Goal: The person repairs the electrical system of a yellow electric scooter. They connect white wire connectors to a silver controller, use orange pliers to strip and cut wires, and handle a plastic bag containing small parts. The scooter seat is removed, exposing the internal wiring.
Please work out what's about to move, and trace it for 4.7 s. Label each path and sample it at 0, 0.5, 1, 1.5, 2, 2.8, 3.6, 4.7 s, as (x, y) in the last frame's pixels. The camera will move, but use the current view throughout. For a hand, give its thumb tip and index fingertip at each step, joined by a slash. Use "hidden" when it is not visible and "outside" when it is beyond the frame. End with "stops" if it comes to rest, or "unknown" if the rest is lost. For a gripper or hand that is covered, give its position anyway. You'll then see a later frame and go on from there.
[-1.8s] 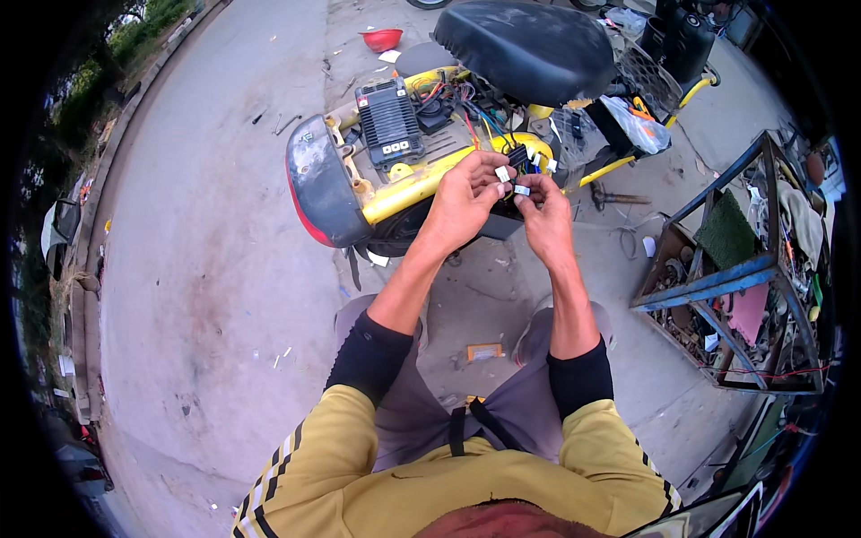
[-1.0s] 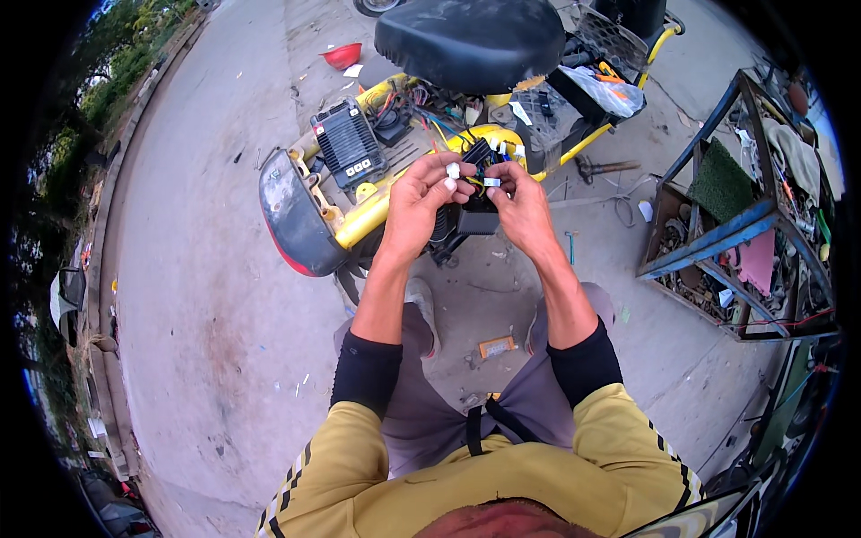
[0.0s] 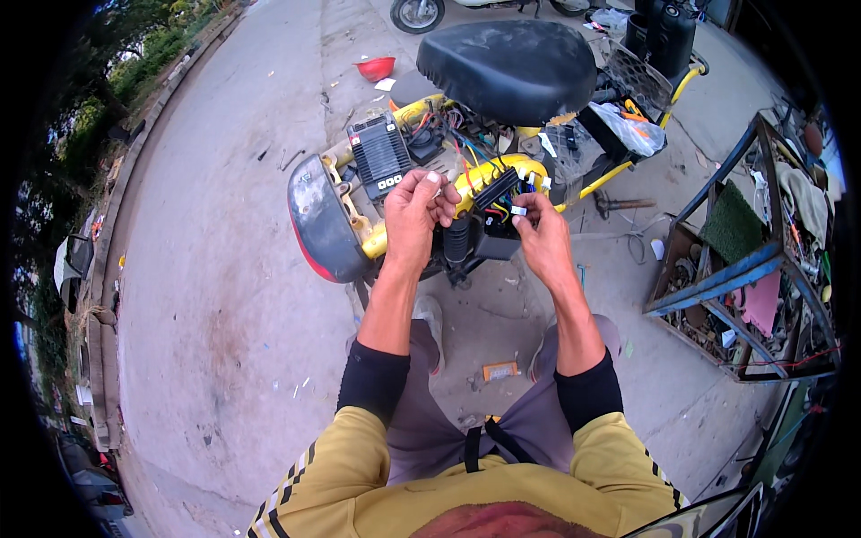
white wire connector: (433, 178) (447, 193) (451, 198) (446, 197) (476, 196) (483, 194) stops
white controller wire connector: (519, 211) (522, 209) (523, 210) (524, 207) (527, 203) (544, 194) (530, 200) (522, 201)
left hand: (431, 173)/(443, 181) (450, 189)/(459, 174) (454, 193)/(458, 162) (445, 195)/(459, 164) (484, 191)/(467, 162) (489, 200)/(497, 178) (489, 192)/(500, 175) (495, 207)/(500, 179)
right hand: (517, 218)/(520, 206) (520, 216)/(522, 205) (521, 216)/(523, 203) (521, 216)/(522, 202) (526, 208)/(524, 197) (542, 196)/(541, 187) (529, 203)/(529, 194) (524, 207)/(524, 197)

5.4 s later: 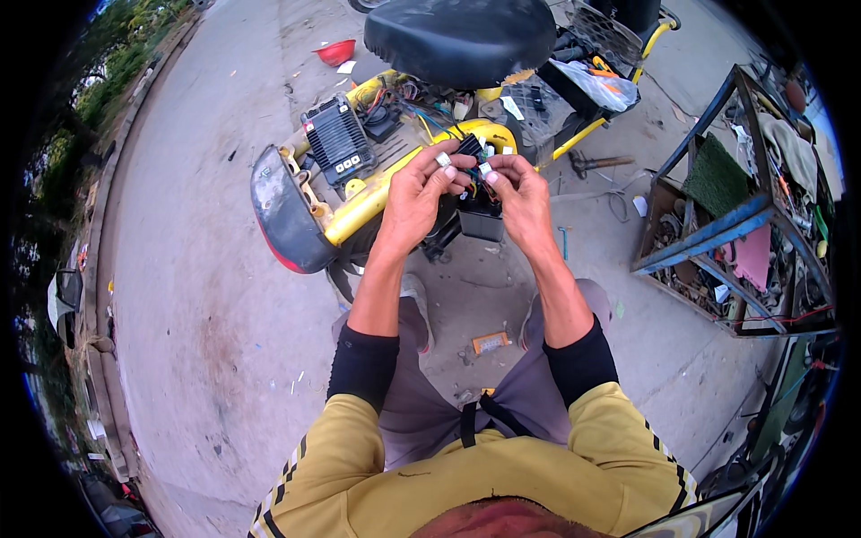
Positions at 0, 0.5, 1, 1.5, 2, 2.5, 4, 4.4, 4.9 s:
left hand: (452, 168)/(457, 145) (451, 168)/(455, 144) (452, 172)/(458, 146) (452, 175)/(459, 148) (453, 178)/(462, 149) (457, 180)/(464, 150) (463, 182)/(472, 159) (463, 181)/(473, 153) (460, 181)/(465, 150)

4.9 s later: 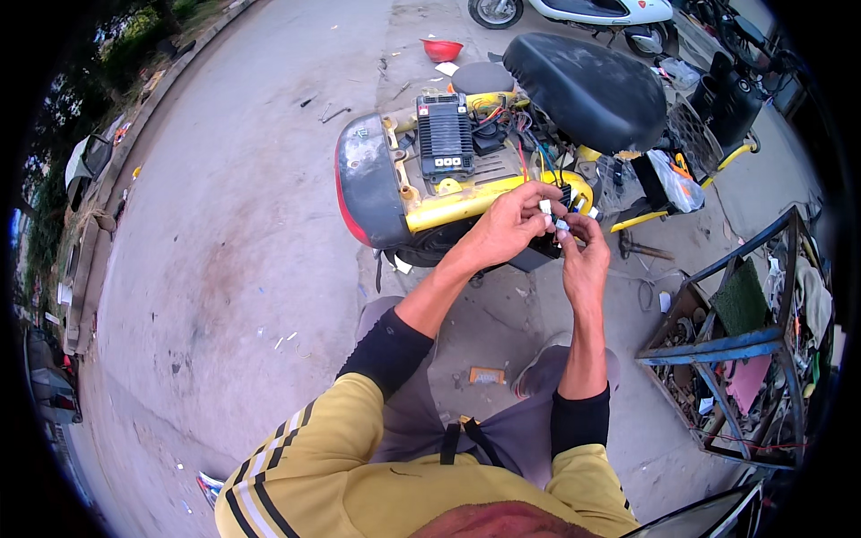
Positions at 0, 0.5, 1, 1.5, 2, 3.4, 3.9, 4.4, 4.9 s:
white wire connector: (545, 207) (550, 201) (540, 191) (548, 198) (552, 210) (545, 204) (540, 200) (520, 197) (490, 189)
white controller wire connector: (562, 226) (564, 226) (562, 226) (565, 225) (579, 236) (572, 220) (569, 213) stops
left hand: (544, 221)/(558, 196) (552, 212)/(564, 194) (544, 195)/(555, 188) (553, 208)/(564, 191) (555, 224)/(565, 200) (541, 204)/(558, 191) (540, 206)/(550, 179) (522, 202)/(519, 187) (492, 186)/(504, 182)
right hand: (562, 233)/(568, 219) (565, 231)/(570, 219) (564, 232)/(568, 219) (567, 232)/(571, 219) (580, 243)/(582, 234) (570, 222)/(565, 218) stops

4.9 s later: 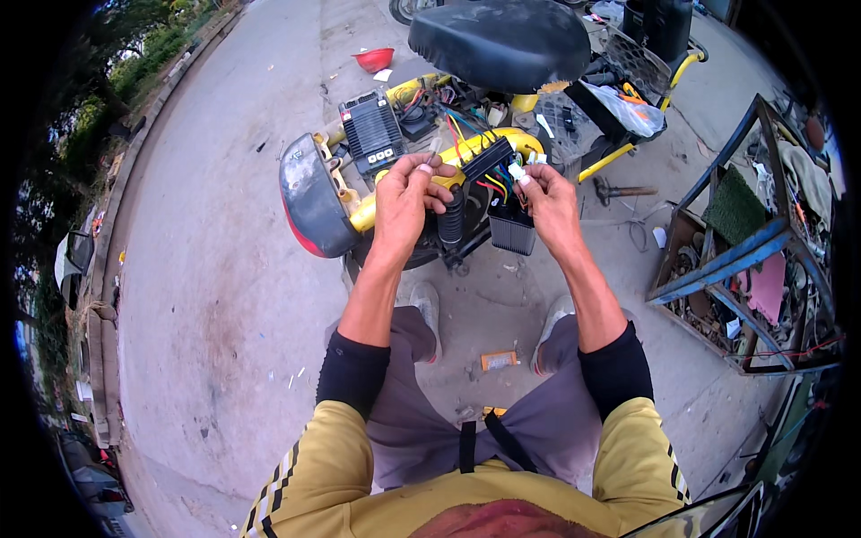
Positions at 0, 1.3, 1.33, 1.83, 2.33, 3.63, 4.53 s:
white wire connector: (426, 168) (477, 169) (477, 169) (481, 168) (481, 166) (474, 163) hidden
white controller wire connector: (517, 172) (504, 179) (504, 180) (497, 183) (497, 180) (497, 192) (512, 171)
left hand: (426, 165)/(439, 158) (479, 176)/(482, 156) (479, 176)/(482, 156) (485, 178)/(485, 159) (480, 173)/(486, 157) (477, 186)/(468, 154) (505, 405)/(500, 404)
right hand: (523, 178)/(519, 177) (509, 185)/(503, 183) (508, 186)/(503, 184) (501, 188)/(496, 185) (502, 185)/(496, 181) (492, 192)/(492, 185) (568, 171)/(567, 158)

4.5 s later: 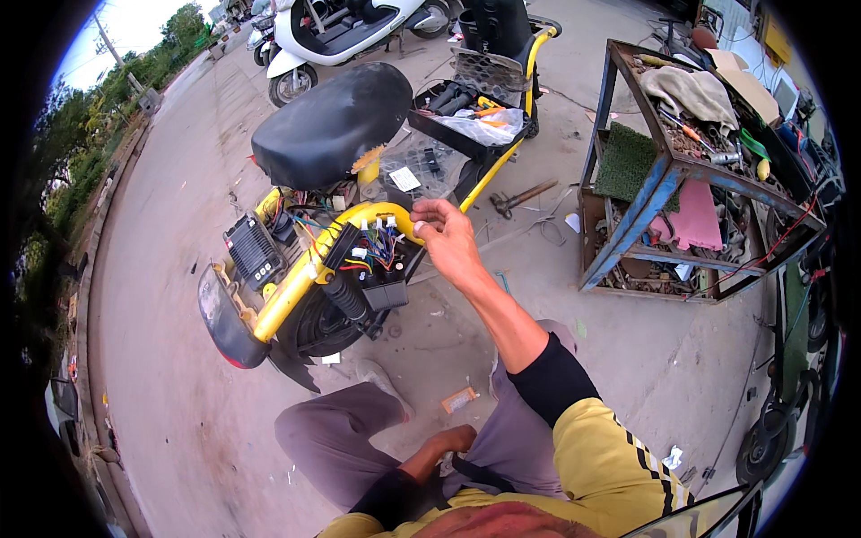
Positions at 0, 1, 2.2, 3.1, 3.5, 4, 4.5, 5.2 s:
orange-handled wire stripping pliers: (488, 108) (488, 108) (488, 108) (486, 125) (516, 105) (535, 118) (556, 112) (557, 115)
clear plastic bag of small parts: (484, 126) (484, 126) (484, 126) (484, 126) (484, 126) (490, 133) (482, 139) (483, 105)
left hand: (476, 438)/(472, 439) (490, 426)/(489, 426) (497, 267)/(497, 258) (477, 131)/(481, 125) (503, 113)/(515, 103) (485, 145)/(477, 114) (473, 144)/(466, 127) (470, 92)/(475, 73)
right hand: (416, 224)/(413, 211) (475, 302)/(467, 290) (480, 146)/(502, 152) (510, 130)/(531, 127) (555, 112)/(522, 118) (552, 121)/(539, 114) (568, 112)/(549, 106) (567, 114)/(550, 110)

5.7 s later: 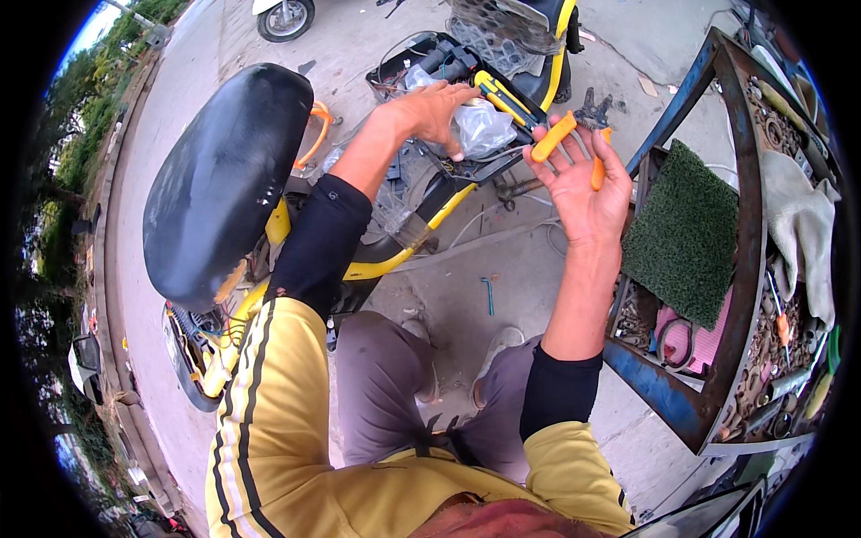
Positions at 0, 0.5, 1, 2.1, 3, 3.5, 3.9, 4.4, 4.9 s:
orange-handled wire stripping pliers: (583, 132) (592, 137) (607, 143) (604, 140) (614, 143) (610, 143) (617, 147) stops
clear plastic bag of small parts: (475, 125) (478, 90) (459, 66) (452, 61) (434, 68) stops
yellow and black utility knife: (503, 100) (503, 100) (503, 100) (503, 100) (503, 100) (503, 100) (503, 100) (515, 104) (493, 116)
left hand: (449, 144)/(480, 89) (453, 95)/(465, 60) (441, 74)/(439, 41) (444, 84)/(428, 40) (437, 147)/(464, 142) (504, 134)/(495, 107) (476, 128)/(475, 118) (488, 117)/(514, 101) (470, 110)/(477, 104)
right hand: (600, 134)/(571, 119) (612, 140)/(582, 126) (627, 146)/(598, 130) (622, 144)/(597, 129) (631, 147)/(608, 133) (628, 147)/(605, 132) (635, 151)/(612, 135) stops

